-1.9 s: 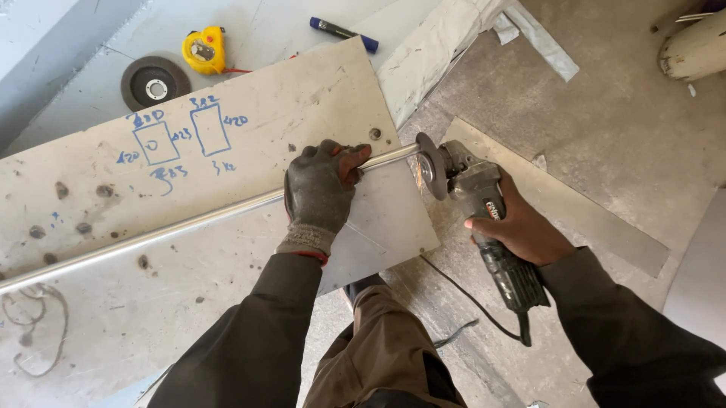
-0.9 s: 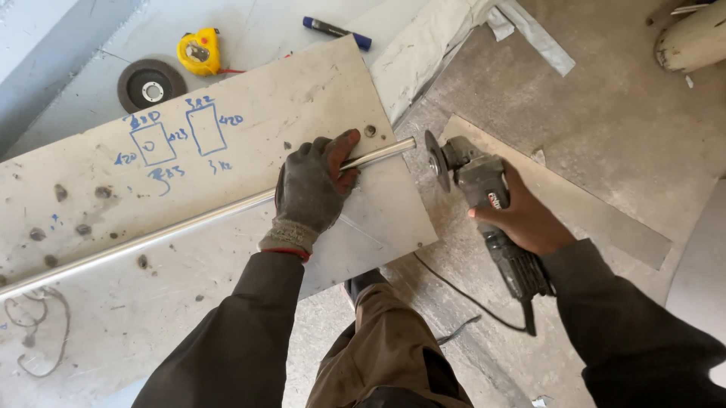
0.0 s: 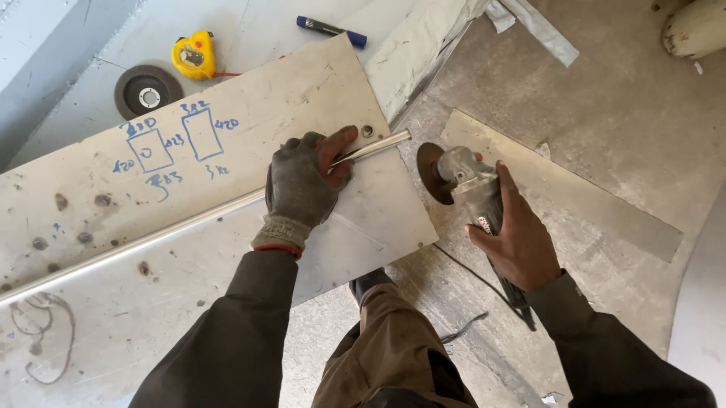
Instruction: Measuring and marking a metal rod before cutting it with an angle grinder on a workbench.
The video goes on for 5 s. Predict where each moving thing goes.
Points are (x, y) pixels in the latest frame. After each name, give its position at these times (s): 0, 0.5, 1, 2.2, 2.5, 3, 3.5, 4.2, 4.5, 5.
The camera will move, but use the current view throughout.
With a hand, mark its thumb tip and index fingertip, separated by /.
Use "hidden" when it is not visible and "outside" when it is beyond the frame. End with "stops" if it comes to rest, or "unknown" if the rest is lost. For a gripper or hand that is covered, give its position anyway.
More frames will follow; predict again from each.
dark grey corded angle grinder: (482, 210) (467, 179) (472, 192) (466, 201) (463, 182) (470, 198) (463, 198) (476, 192) (474, 187) (475, 200)
long shiny metal rod: (205, 218) (206, 215) (211, 212) (209, 209) (211, 208) (214, 203) (213, 202) (204, 207) (202, 205) (197, 210)
right hand: (466, 226)/(497, 158) (461, 200)/(483, 129) (456, 206)/(496, 140) (448, 216)/(491, 154) (448, 200)/(491, 135) (453, 216)/(496, 156) (445, 213)/(490, 151) (450, 195)/(473, 131) (451, 194)/(476, 132) (451, 190)/(480, 128)

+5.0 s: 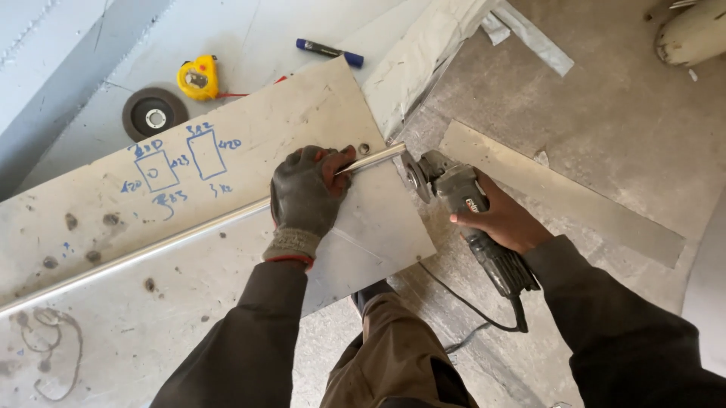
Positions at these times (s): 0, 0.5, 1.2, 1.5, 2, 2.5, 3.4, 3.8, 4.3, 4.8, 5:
dark grey corded angle grinder: (472, 215) (535, 246) (525, 248) (499, 233) (485, 228) (482, 228) (478, 229) stops
long shiny metal rod: (203, 229) (220, 244) (238, 226) (235, 225) (224, 231) (213, 234) stops
left hand: (350, 175)/(348, 159) (348, 199)/(350, 181) (364, 187)/(354, 170) (358, 185)/(350, 165) (364, 184)/(356, 165) (360, 182)/(353, 173) (363, 183)/(352, 174) (362, 178)/(348, 173) (361, 181)/(354, 172) (359, 185)/(355, 169) (353, 184)/(357, 168)
right hand: (448, 207)/(475, 145) (505, 247)/(534, 178) (505, 250)/(534, 186) (480, 237)/(507, 173) (457, 226)/(484, 161) (457, 227)/(485, 162) (457, 230)/(489, 168) (458, 228)/(488, 163) (460, 223)/(490, 158) (455, 227)/(488, 159) (456, 231)/(487, 164)

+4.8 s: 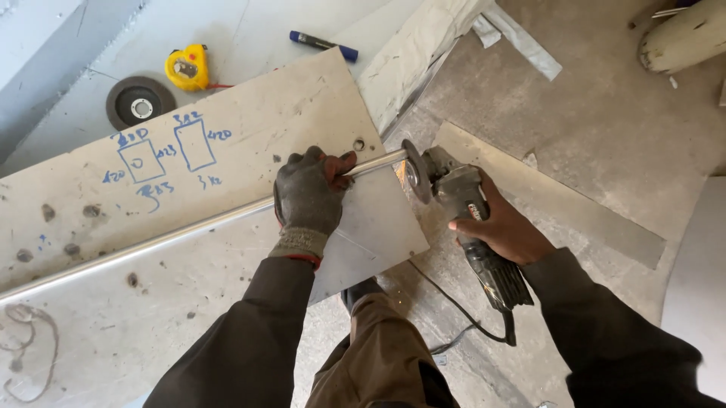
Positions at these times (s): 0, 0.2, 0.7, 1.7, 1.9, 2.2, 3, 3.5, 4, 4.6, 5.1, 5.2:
dark grey corded angle grinder: (471, 219) (469, 214) (468, 224) (470, 211) (471, 205) (470, 210) (468, 208) (492, 228) (485, 238) (488, 222) (483, 212) (483, 210)
long shiny metal rod: (203, 226) (201, 224) (198, 228) (209, 219) (205, 219) (203, 221) (199, 223) (235, 225) (264, 215) (261, 213) stops
right hand: (450, 214)/(482, 147) (450, 218)/(481, 152) (447, 219)/(479, 155) (460, 214)/(486, 153) (457, 213)/(482, 152) (451, 215)/(476, 154) (450, 214)/(477, 152) (472, 233)/(501, 182) (474, 244)/(488, 191) (471, 229)/(485, 173) (466, 221)/(480, 165) (468, 220)/(481, 163)

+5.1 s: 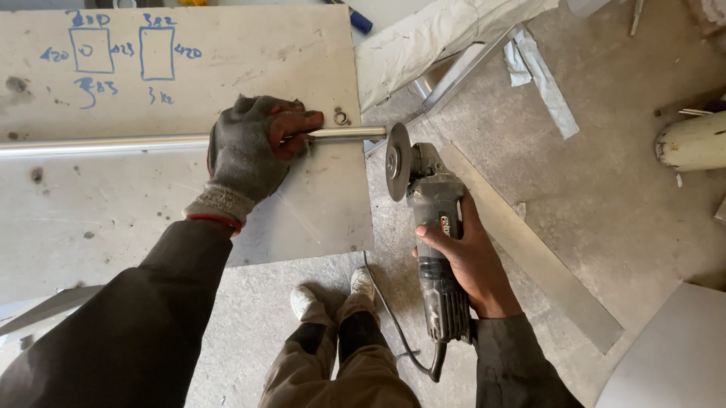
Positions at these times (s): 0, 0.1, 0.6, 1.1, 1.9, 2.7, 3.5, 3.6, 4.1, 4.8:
dark grey corded angle grinder: (438, 229) (438, 227) (432, 220) (435, 207) (432, 205) (428, 208) (432, 206) (434, 204) (432, 205) (446, 225)
long shiny metal rod: (193, 143) (195, 139) (193, 138) (184, 139) (179, 139) (175, 136) (179, 139) (178, 140) (172, 139) (185, 140)
left hand: (317, 133)/(311, 112) (313, 134)/(314, 114) (310, 133)/(303, 122) (311, 131)/(302, 119) (316, 135)/(299, 123) (313, 133)/(304, 124) (311, 131)/(306, 119) (311, 131)/(311, 120) (316, 134)/(311, 115) (316, 128)/(318, 113)
right hand: (415, 230)/(453, 180) (416, 229)/(454, 178) (409, 219)/(449, 167) (407, 210)/(449, 153) (405, 209)/(444, 151) (403, 213)/(441, 161) (406, 211)/(448, 153) (405, 209)/(448, 149) (407, 210)/(449, 154) (423, 224)/(459, 177)

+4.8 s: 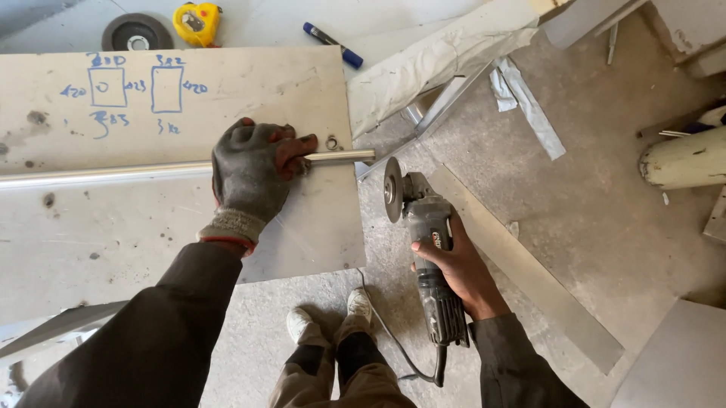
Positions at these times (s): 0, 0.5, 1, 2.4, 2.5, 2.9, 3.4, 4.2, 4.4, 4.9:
dark grey corded angle grinder: (431, 245) (441, 209) (436, 232) (424, 216) (420, 205) (421, 234) (415, 233) (417, 227) (410, 209) (413, 243)
long shiny metal rod: (188, 169) (190, 173) (193, 174) (195, 166) (197, 166) (198, 170) (194, 171) (198, 161) (200, 160) (191, 156)
left hand: (309, 156)/(311, 143) (305, 160)/(306, 146) (308, 159)/(311, 148) (312, 156)/(312, 142) (311, 157)/(311, 144) (313, 158)/(318, 138) (310, 158)/(312, 145) (311, 149)/(311, 135) (309, 144)/(310, 134) (308, 140)/(300, 136)
right hand: (408, 244)/(443, 200) (421, 223)/(449, 149) (416, 243)/(460, 185) (409, 230)/(450, 176) (406, 224)/(448, 169) (404, 249)/(450, 199) (397, 249)/(447, 198) (394, 242)/(450, 194) (389, 223)/(444, 175) (386, 243)/(433, 200)

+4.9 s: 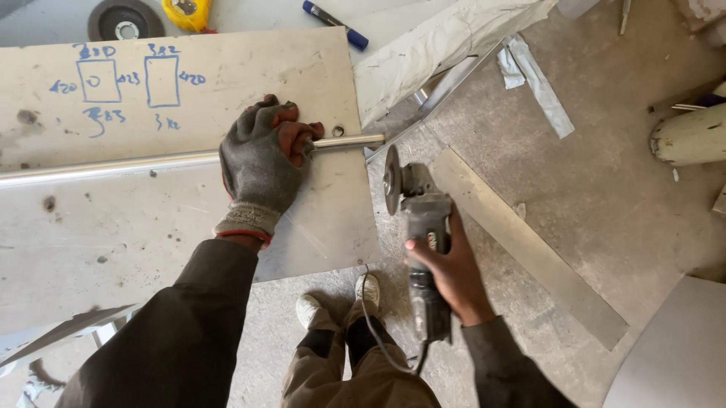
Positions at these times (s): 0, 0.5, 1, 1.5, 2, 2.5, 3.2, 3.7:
dark grey corded angle grinder: (429, 241) (429, 221) (463, 243) (392, 154) outside outside outside outside
long shiny metal rod: (193, 159) (164, 164) (154, 181) outside outside outside outside (53, 36)
left hand: (314, 135)/(306, 131) (317, 135)/(309, 132) (287, 163)/(273, 121) (264, 168)/(289, 125) outside outside (314, 92)/(314, 34) (183, 92)/(196, 89)
right hand: (401, 243)/(448, 194) (408, 224)/(445, 170) (440, 235)/(461, 199) (380, 120)/(397, 116) outside (98, 15)/outside (420, 16)/outside outside

